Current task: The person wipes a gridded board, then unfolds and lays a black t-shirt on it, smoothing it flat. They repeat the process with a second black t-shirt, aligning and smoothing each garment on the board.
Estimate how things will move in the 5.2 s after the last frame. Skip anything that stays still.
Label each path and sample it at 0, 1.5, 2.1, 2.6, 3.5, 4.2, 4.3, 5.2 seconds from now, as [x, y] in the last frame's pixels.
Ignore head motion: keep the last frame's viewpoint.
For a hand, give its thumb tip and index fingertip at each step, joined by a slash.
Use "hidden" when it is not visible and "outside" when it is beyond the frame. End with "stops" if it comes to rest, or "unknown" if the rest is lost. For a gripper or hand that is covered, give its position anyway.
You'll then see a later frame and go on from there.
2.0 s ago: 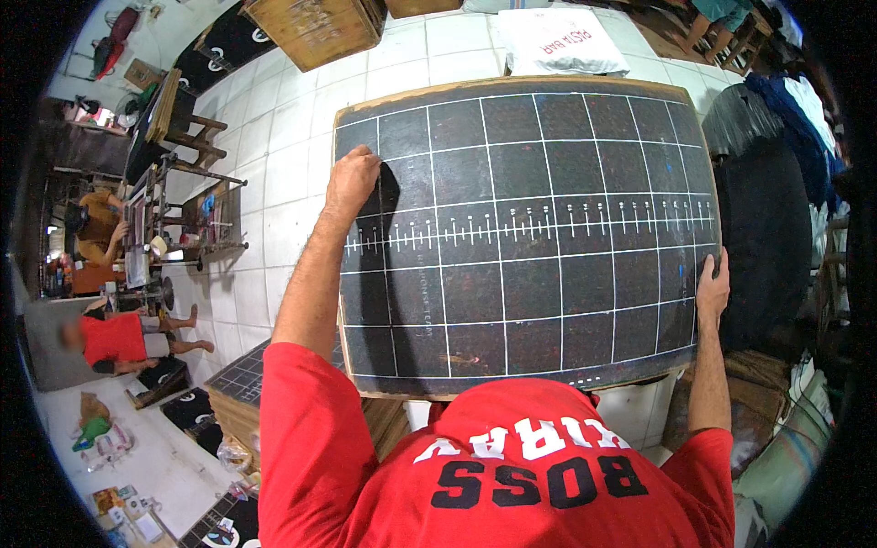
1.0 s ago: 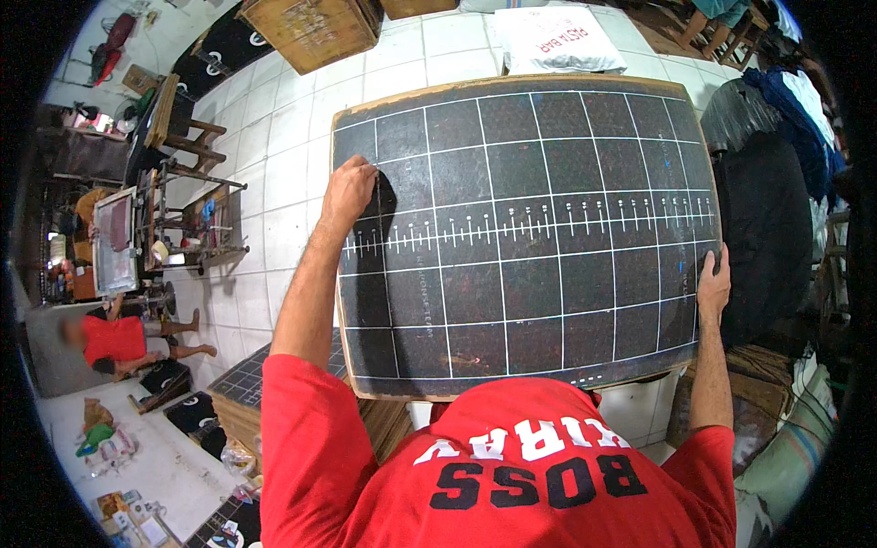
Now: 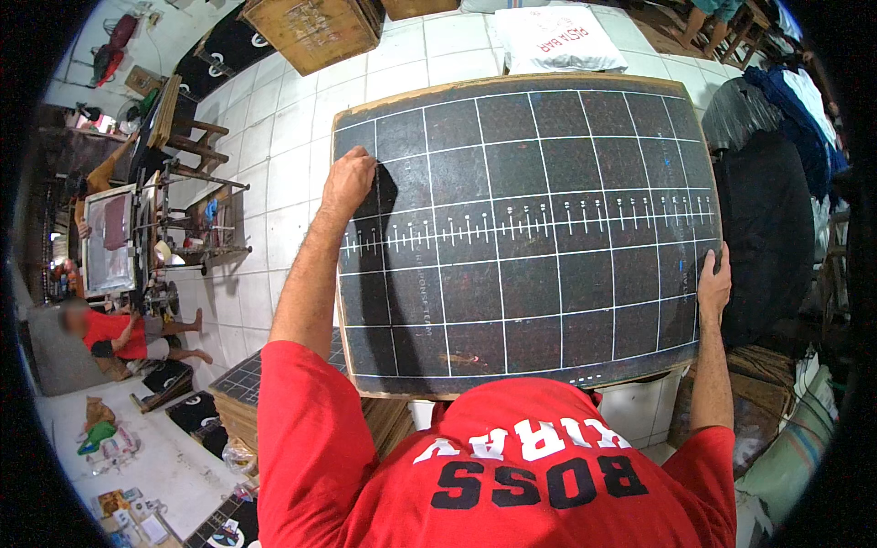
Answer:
left hand: [372, 163]/[371, 166] [285, 215]/[289, 209] [293, 271]/[290, 264] [370, 243]/[359, 217] [340, 167]/[317, 154] [436, 219]/[425, 181] [502, 281]/[510, 238] [360, 203]/[340, 180]

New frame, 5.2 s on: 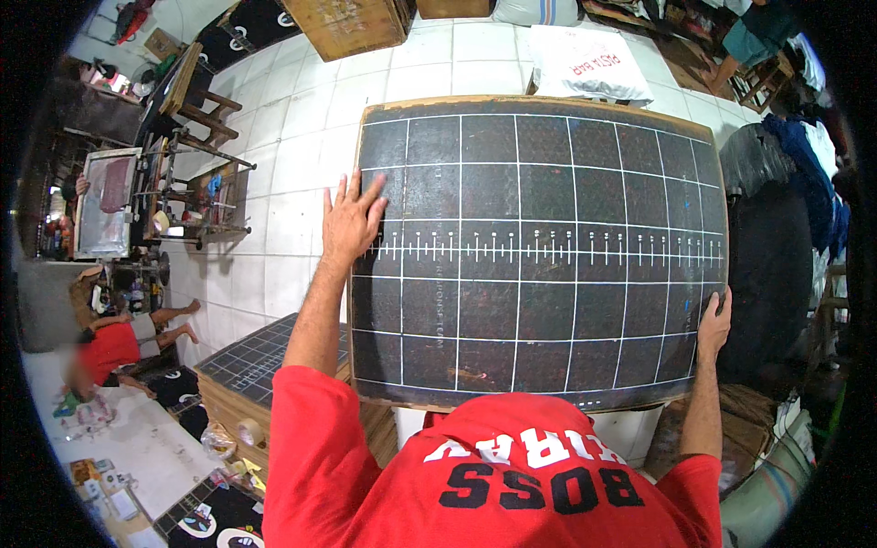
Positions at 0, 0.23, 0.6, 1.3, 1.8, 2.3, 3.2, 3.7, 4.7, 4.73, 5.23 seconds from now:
left hand: [381, 203]/[362, 176] [384, 197]/[351, 170] [413, 217]/[401, 188] [414, 220]/[404, 194] [411, 221]/[402, 192] [458, 283]/[467, 245] [370, 167]/[343, 142] [429, 189]/[403, 154] [416, 190]/[408, 179] [423, 193]/[414, 177] [287, 240]/[278, 248]

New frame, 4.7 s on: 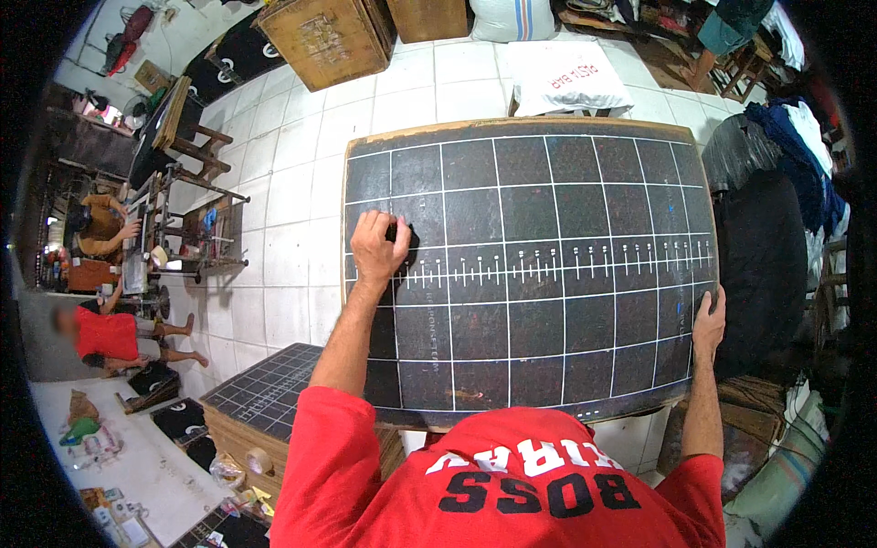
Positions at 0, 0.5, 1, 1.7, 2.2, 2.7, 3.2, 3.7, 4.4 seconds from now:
black t-shirt: [761, 271] [761, 271] [761, 271] [761, 271] [761, 271] [761, 271] [754, 286] [761, 294] [776, 298]
left hand: [410, 222]/[401, 208] [284, 273]/[275, 281] [339, 321]/[346, 323] [477, 357]/[445, 331] [600, 360]/[583, 331] [595, 361]/[584, 331] [600, 358]/[587, 329] [635, 369]/[628, 353] [737, 372]/[733, 372]
right hand: [709, 293]/[720, 284] [706, 291]/[716, 283] [701, 284]/[714, 281] [695, 290]/[708, 275] [703, 362]/[708, 348] [696, 366]/[708, 365] [716, 367]/[719, 368] [743, 362]/[739, 359] [751, 366]/[747, 366]

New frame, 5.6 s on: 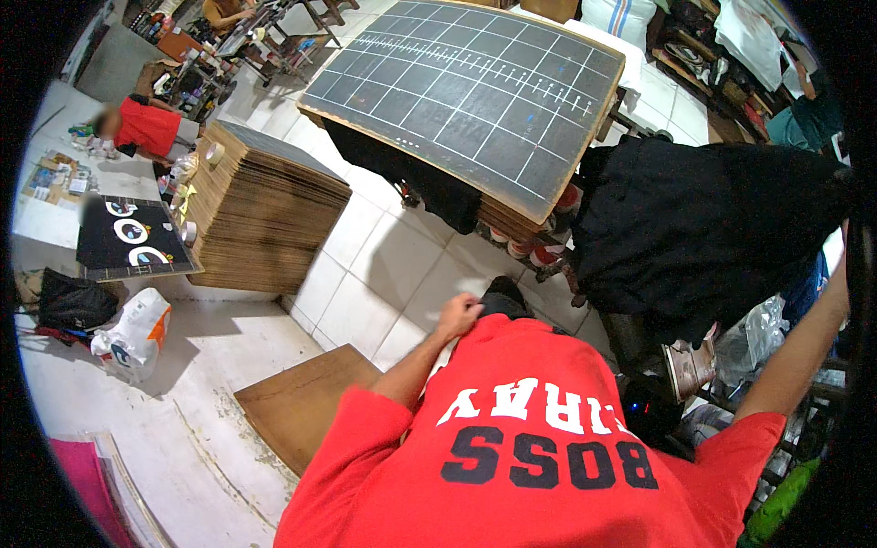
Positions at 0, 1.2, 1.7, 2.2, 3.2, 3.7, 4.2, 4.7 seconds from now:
black t-shirt: [692, 233] hidden hidden [480, 138] [282, 134] [236, 119] [231, 128] [255, 136]
left hand: [480, 306]/[477, 301] [325, 374]/[326, 372] [336, 359]/[338, 358] [305, 257]/[302, 247] [272, 149]/[263, 161] [217, 115]/[205, 121] [212, 126]/[200, 125] [218, 119]/[205, 118]

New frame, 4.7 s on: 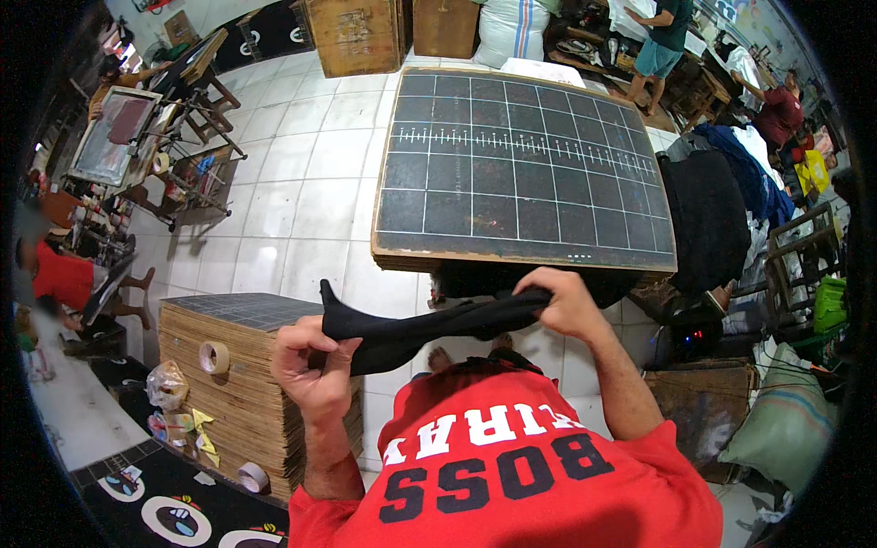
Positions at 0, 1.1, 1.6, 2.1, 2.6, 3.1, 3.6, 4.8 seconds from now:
black t-shirt: [418, 329] [592, 245] [581, 248] stops
left hand: [357, 337]/[323, 344] [412, 197]/[409, 195] [418, 176]/[416, 174] [417, 174]/[417, 171] [415, 178]/[416, 177] [414, 187]/[414, 183] [414, 182]/[413, 179] [423, 189]/[413, 169]
right hand: [531, 309]/[521, 290] [596, 193]/[600, 186] [574, 218]/[584, 204] [574, 221]/[582, 206] [575, 217]/[583, 205] stops

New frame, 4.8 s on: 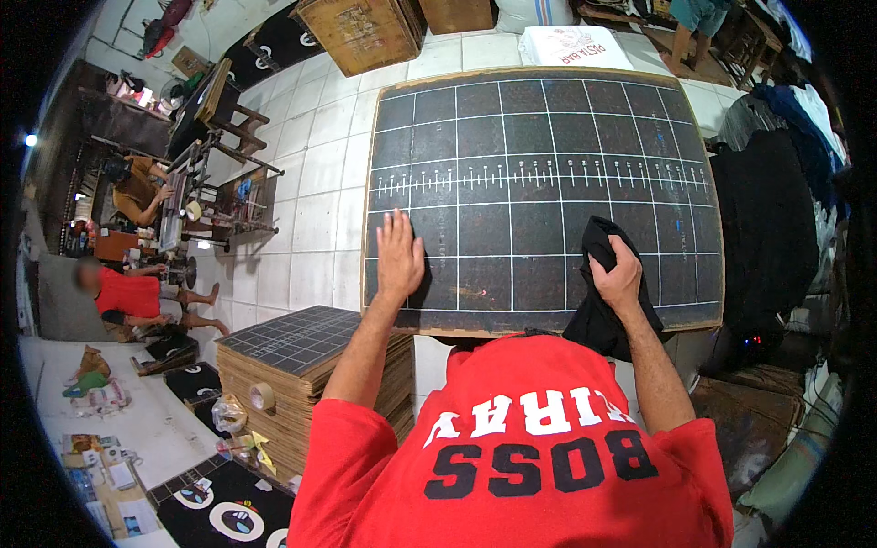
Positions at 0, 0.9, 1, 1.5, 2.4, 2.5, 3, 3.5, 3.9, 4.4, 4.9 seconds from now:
black t-shirt: [603, 295] [603, 297] [603, 297] [602, 295] [603, 296] [603, 296] [603, 296] [603, 296] [602, 296] [617, 289] [502, 383]
left hand: [417, 239]/[405, 217] [406, 261]/[404, 256] [406, 261]/[404, 256] [407, 259]/[404, 256] [405, 259]/[405, 255] [405, 259]/[405, 255] [401, 256]/[401, 250] [426, 286]/[425, 260] [374, 271]/[351, 252] [330, 277]/[339, 273] [483, 343]/[501, 314]
right hand: [594, 255]/[606, 238] [595, 254]/[606, 238] [595, 254]/[606, 238] [595, 254]/[606, 237] [594, 254]/[605, 237] [593, 255]/[604, 237] [594, 253]/[605, 237] [593, 255]/[604, 238] [592, 255]/[604, 237] [649, 238]/[637, 224] [498, 366]/[487, 328]

